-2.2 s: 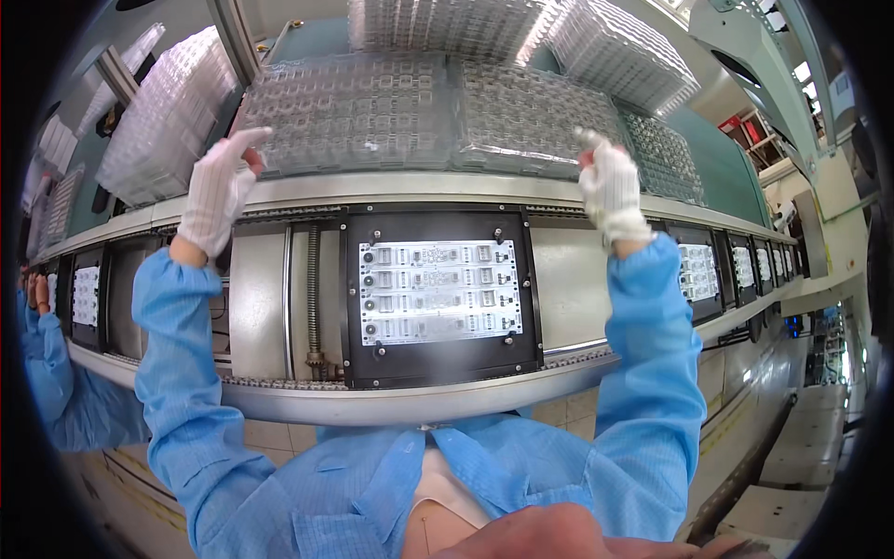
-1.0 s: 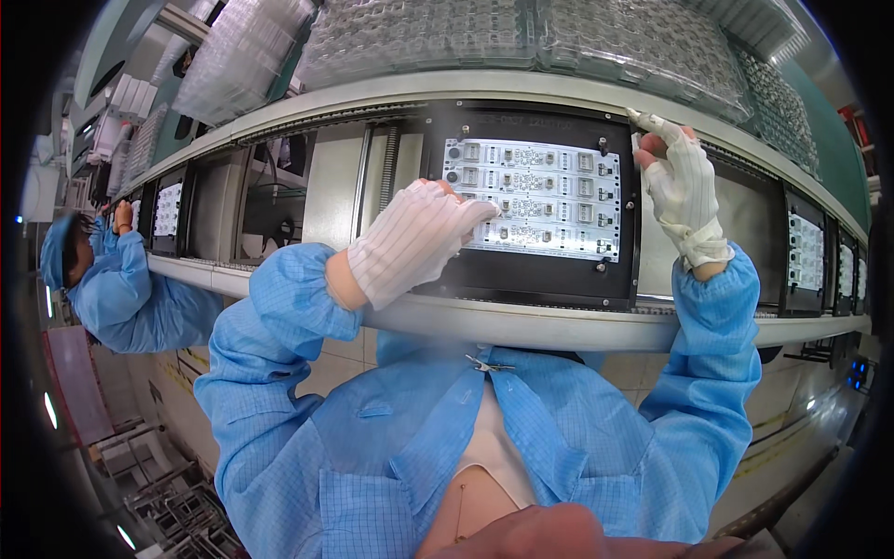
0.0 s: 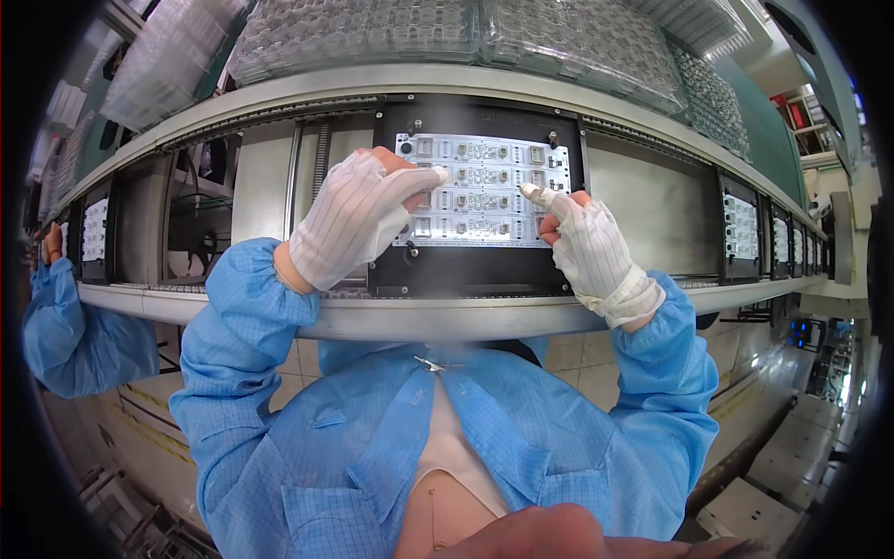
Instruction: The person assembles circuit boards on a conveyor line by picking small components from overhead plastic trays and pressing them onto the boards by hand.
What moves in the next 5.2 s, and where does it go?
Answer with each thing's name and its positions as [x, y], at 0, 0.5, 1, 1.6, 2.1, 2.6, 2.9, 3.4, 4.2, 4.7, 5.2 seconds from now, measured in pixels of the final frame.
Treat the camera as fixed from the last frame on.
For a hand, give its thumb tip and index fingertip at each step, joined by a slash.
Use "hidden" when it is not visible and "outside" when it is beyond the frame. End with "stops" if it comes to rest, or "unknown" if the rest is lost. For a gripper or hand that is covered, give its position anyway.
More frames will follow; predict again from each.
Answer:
black carrier with white circuit board panel: [479, 191] [479, 191] [479, 191] [479, 191] [479, 191] [479, 191] [479, 191] [479, 191] [513, 194] [556, 197] [559, 195]
small metal connector: [539, 204] [555, 210] [554, 210] hidden hidden hidden hidden [604, 218] stops
left hand: [410, 206]/[436, 177] [413, 214]/[434, 186] [434, 184]/[463, 159] [453, 189]/[481, 171] [464, 221]/[494, 202] [469, 243]/[488, 228] [468, 248]/[488, 232] [444, 196]/[470, 186] [417, 172]/[434, 142] [451, 193]/[469, 168] [445, 191]/[464, 165]
right hand: [562, 236]/[528, 192] [576, 245]/[540, 200] [565, 250]/[539, 211] [555, 182]/[533, 153] [573, 209]/[549, 177] [579, 244]/[551, 209] [573, 258]/[547, 229] [568, 108]/[536, 75] [590, 163]/[558, 113] [529, 156]/[477, 113] [523, 98]/[476, 55]

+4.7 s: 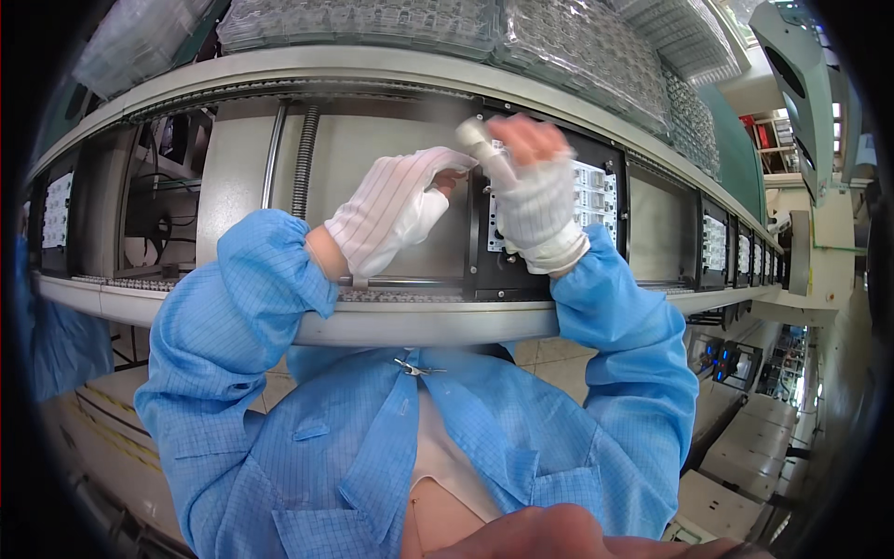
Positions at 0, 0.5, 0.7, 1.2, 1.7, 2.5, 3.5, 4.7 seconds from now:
black carrier with white circuit board panel: [555, 203] [553, 200] [553, 200] [558, 208] [561, 207] hidden [670, 245] [670, 245]
black carrier with white circuit board panel: [57, 211] [57, 211] [57, 211] [57, 211] [57, 211] [57, 211] [65, 211] [174, 200]
left hand: [445, 189]/[466, 165] [439, 186]/[461, 162] [438, 186]/[461, 162] [483, 199]/[479, 179] [488, 195]/[499, 184] outside/[674, 469] [101, 220]/[100, 221] [272, 285]/[268, 263]
right hand: [524, 160]/[487, 114] [525, 102]/[493, 55] [511, 103]/[478, 64] [588, 108]/[589, 54] [624, 215]/[637, 188] [637, 209]/[643, 192] [534, 228]/[534, 217] [637, 99]/[633, 77]

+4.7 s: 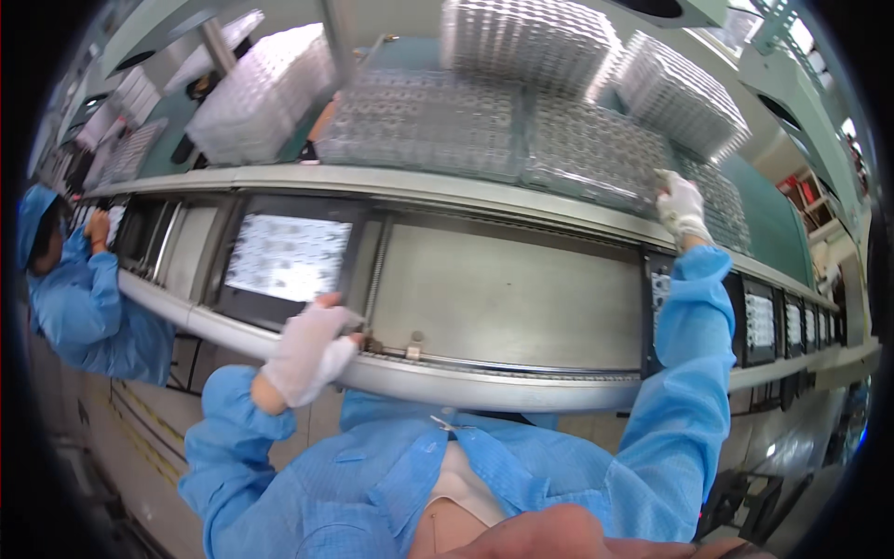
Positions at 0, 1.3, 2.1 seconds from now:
black carrier with white circuit board panel: [286, 256] [454, 285] [454, 285]
left hand: [353, 341]/[352, 325] [410, 188]/[434, 177] [405, 248]/[427, 234]
right hand: [666, 191]/[662, 170] [548, 246]/[561, 210] [537, 259]/[544, 221]

